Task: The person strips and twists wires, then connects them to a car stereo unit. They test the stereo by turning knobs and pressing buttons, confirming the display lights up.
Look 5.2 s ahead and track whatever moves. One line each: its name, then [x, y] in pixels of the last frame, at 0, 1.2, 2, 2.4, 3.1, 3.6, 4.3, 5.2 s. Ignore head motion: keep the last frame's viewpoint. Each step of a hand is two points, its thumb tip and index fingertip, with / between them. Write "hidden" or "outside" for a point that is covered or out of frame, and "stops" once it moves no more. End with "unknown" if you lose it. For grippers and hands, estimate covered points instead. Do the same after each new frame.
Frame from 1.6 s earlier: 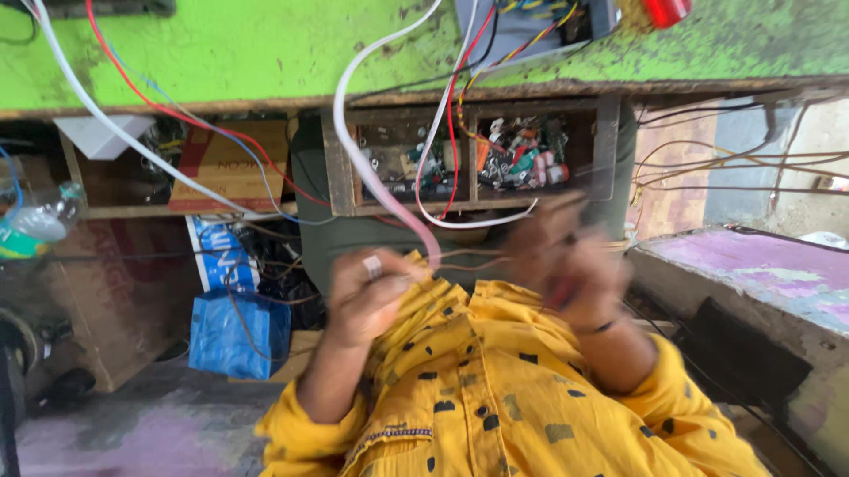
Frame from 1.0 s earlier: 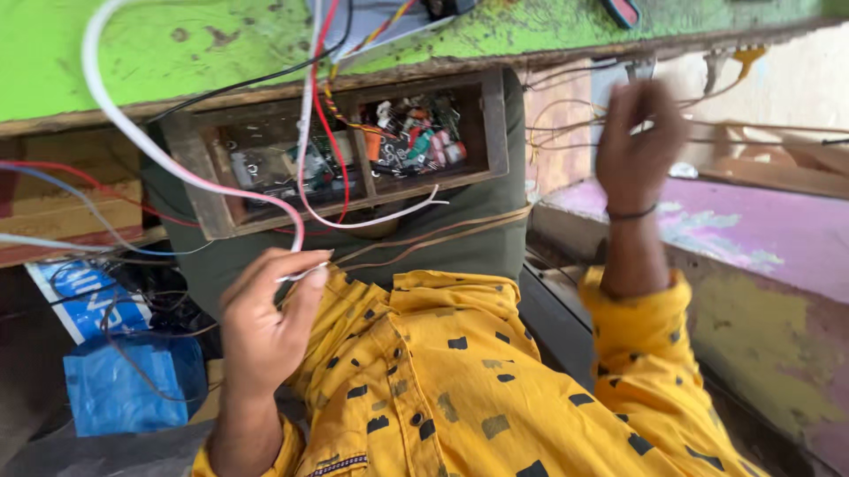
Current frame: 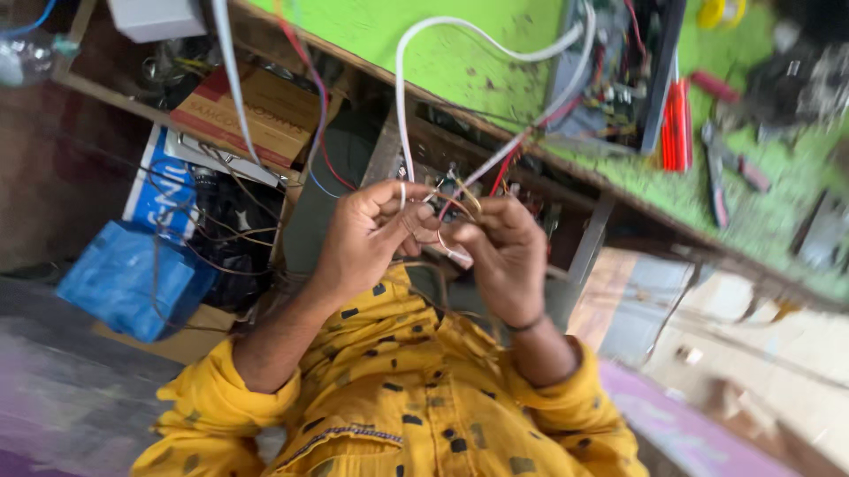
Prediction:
white flat cable: [401, 60] [386, 44] [399, 40] [403, 22] [404, 32] [406, 56] [399, 44] [399, 35]
brown twin wire: [458, 212] [350, 260] [392, 269] [412, 265] [485, 269] [426, 245] [517, 266] [447, 261]
left hand: [423, 209]/[434, 192] [372, 175]/[381, 178] [385, 173]/[399, 180] [413, 191]/[427, 177] [390, 201]/[396, 203] [419, 254]/[424, 248] [414, 266]/[419, 252] [392, 202]/[409, 206]
right hand: [463, 227]/[468, 215] [391, 264]/[380, 256] [423, 240]/[431, 183] [472, 202]/[474, 196] [422, 271]/[407, 261] [443, 259]/[438, 240] [427, 268]/[433, 275] [466, 229]/[470, 225]

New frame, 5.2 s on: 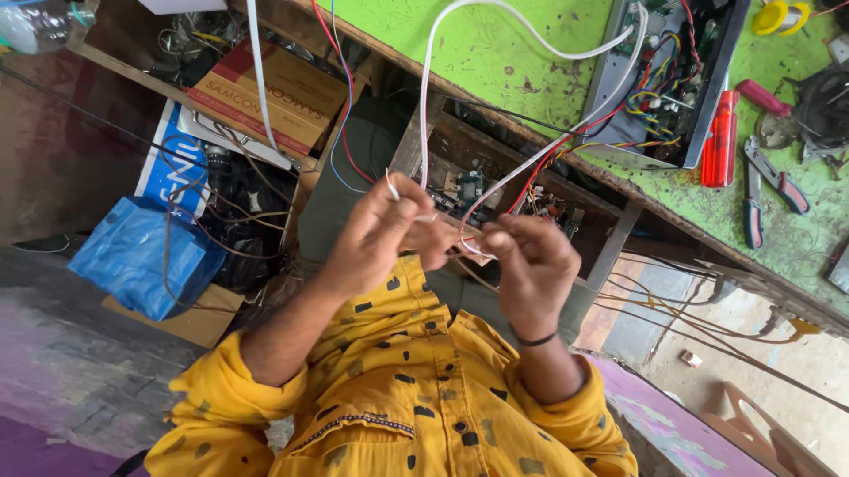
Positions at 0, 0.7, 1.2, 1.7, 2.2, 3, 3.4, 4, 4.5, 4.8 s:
white flat cable: [435, 27] [435, 38] [436, 39] [435, 52] [433, 53] [437, 59] [463, 69] [429, 119] [407, 137] [407, 144]
brown twin wire: [471, 269] [522, 284] [469, 270] [457, 254] [458, 251] [452, 245] [454, 237] [440, 230] [431, 238] [443, 266]
left hand: [415, 202]/[432, 206] [438, 236]/[450, 231] [435, 224]/[453, 223] [446, 275]/[442, 266] [442, 276]/[435, 257] [440, 277]/[439, 266] [424, 278]/[421, 276] [413, 278]/[428, 264] [400, 285]/[421, 268] [396, 293]/[416, 281]
right hand: [488, 232]/[492, 228] [436, 273]/[469, 247] [488, 244]/[484, 232] [465, 270]/[455, 252] [449, 262]/[455, 252] [455, 284]/[446, 261] [446, 281]/[442, 281] [425, 284]/[426, 292] [422, 290]/[423, 297] [440, 302]/[445, 302]

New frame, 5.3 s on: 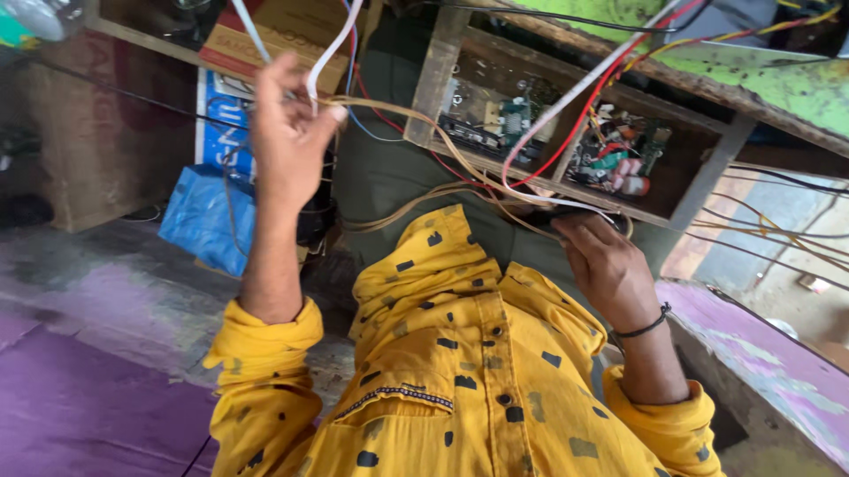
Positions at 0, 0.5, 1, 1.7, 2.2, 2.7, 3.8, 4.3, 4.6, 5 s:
white flat cable: [338, 37] [359, 53] [355, 39] [376, 45] [359, 71] stops
white flat cable with red stripe: [557, 109] [557, 109] [557, 109] [557, 109] [557, 109] [557, 109] [542, 109] [514, 106] stops
brown twin wire: [418, 119] [418, 141] [428, 131] [433, 145] [403, 144] stops
left hand: [341, 114]/[295, 59] [373, 162]/[353, 113] [393, 90]/[386, 81] [332, 150]/[321, 114] [312, 157]/[302, 151] [510, 247]/[515, 227] [570, 297]/[588, 281] [523, 269]/[534, 255] [527, 268]/[539, 252] [524, 256]/[538, 223]
right hand: [562, 244]/[555, 221] [547, 229]/[547, 214] [513, 237]/[510, 215] [532, 250]/[536, 231] outside/[618, 450] [614, 233]/[635, 225] [757, 454]/[777, 455] unknown

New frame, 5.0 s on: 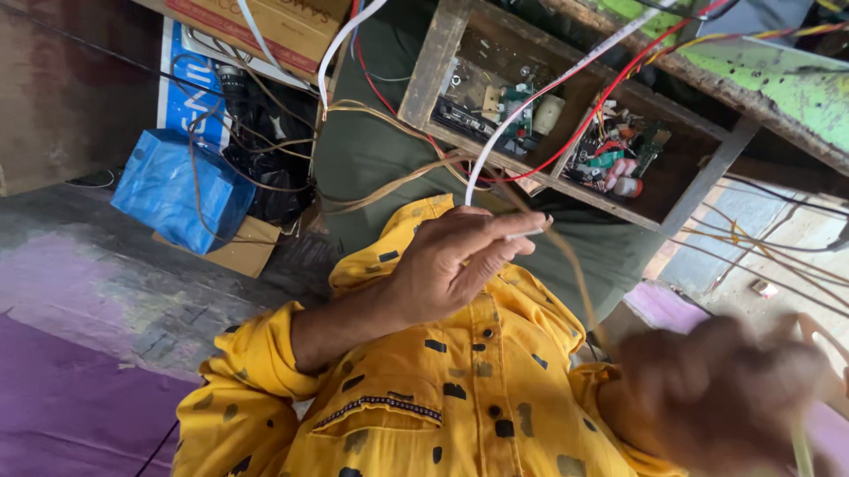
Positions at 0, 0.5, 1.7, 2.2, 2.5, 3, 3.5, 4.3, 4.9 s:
white flat cable with red stripe: [537, 95] [558, 69] [572, 58] [574, 63] [562, 64] [535, 66] [552, 50] [543, 39] [552, 40]
brown twin wire: [573, 265] [540, 194] [508, 253] [515, 256] [511, 254] [513, 263] [534, 247] [529, 239] [528, 225]
left hand: [518, 254]/[535, 221] [521, 224]/[527, 210] [504, 205]/[521, 190] [504, 205]/[521, 185] [502, 197]/[517, 184] [513, 221]/[525, 199] [523, 222]/[530, 208] [522, 233]/[534, 207] [517, 220]/[525, 198]
right hand: [756, 407]/[818, 384] [543, 225]/[543, 212] [545, 220]/[564, 217] [545, 217]/[559, 198] [519, 233]/[522, 219] [511, 232]/[511, 215] [544, 225]/[535, 212] [542, 231]/[544, 223] [540, 222]/[547, 211]

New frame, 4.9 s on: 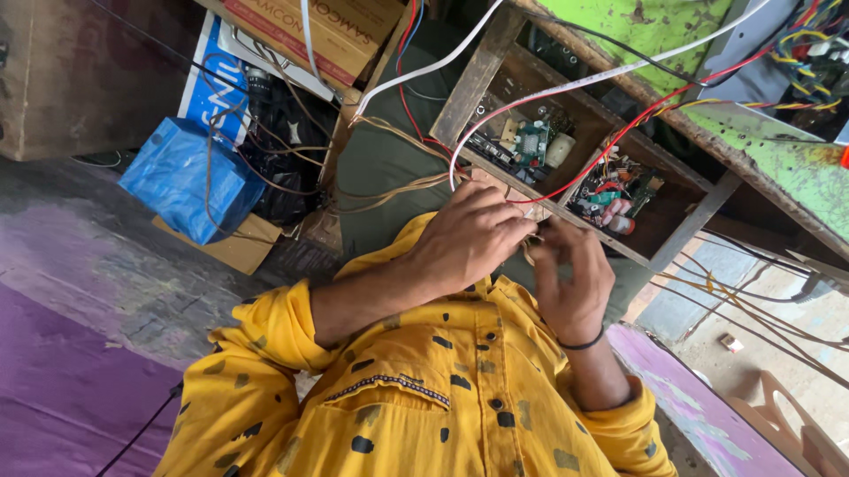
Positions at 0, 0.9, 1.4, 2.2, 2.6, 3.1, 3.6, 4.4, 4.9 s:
brown twin wire: [531, 248] [531, 230] [516, 281] [504, 268] [510, 271] [509, 274] [501, 274] [510, 285] [505, 281]
left hand: [521, 242]/[530, 223] [510, 214]/[506, 212] [512, 245]/[516, 236] [507, 213]/[516, 213] [512, 222]/[510, 210] [509, 217]/[506, 216] [495, 200]/[492, 204] [505, 241]/[505, 243] [507, 251]/[503, 238]
right hand: [542, 246]/[549, 237] [507, 244]/[506, 236] [537, 262]/[538, 249] [528, 247]/[538, 240] [530, 241]/[544, 220] [515, 237]/[525, 230] [512, 240]/[519, 235] [534, 265]/[520, 250] [517, 244]/[518, 235]

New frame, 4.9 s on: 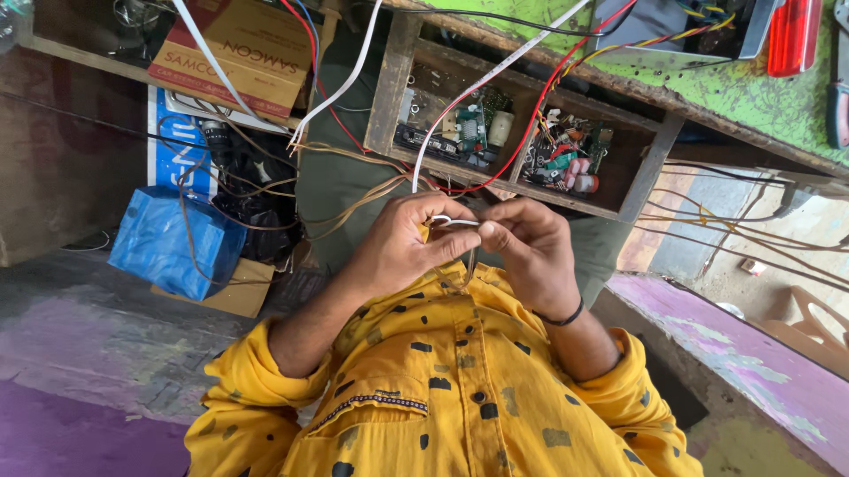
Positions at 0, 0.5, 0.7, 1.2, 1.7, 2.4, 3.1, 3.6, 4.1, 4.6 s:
white flat cable with red stripe: [484, 80] [483, 84] [482, 84] [482, 83] [470, 74] [500, 74] [516, 45] stops
brown twin wire: [468, 272] [465, 275] [463, 275] [467, 275] [475, 274] [494, 271] [516, 250] stops
open car stereo unit: [679, 27] [679, 27] [679, 27] [679, 27] [679, 27] [679, 27] [679, 27] [679, 27] outside outside
left hand: [473, 239]/[468, 227] [461, 226]/[466, 226] [465, 228]/[463, 230] [471, 245]/[467, 239] [484, 247]/[485, 236] [528, 212]/[524, 199] [456, 250]/[457, 227] [467, 261]/[466, 241] [467, 254]/[461, 238] [303, 190]/[290, 164]
right hand: [486, 229]/[485, 220] [469, 233]/[484, 211] [477, 229]/[481, 214] [487, 234]/[486, 235] [497, 237]/[499, 236] [540, 219]/[527, 236] [764, 236]/[797, 232] [763, 216]/[828, 192] [730, 56]/[727, 38] [639, 91]/[655, 70]

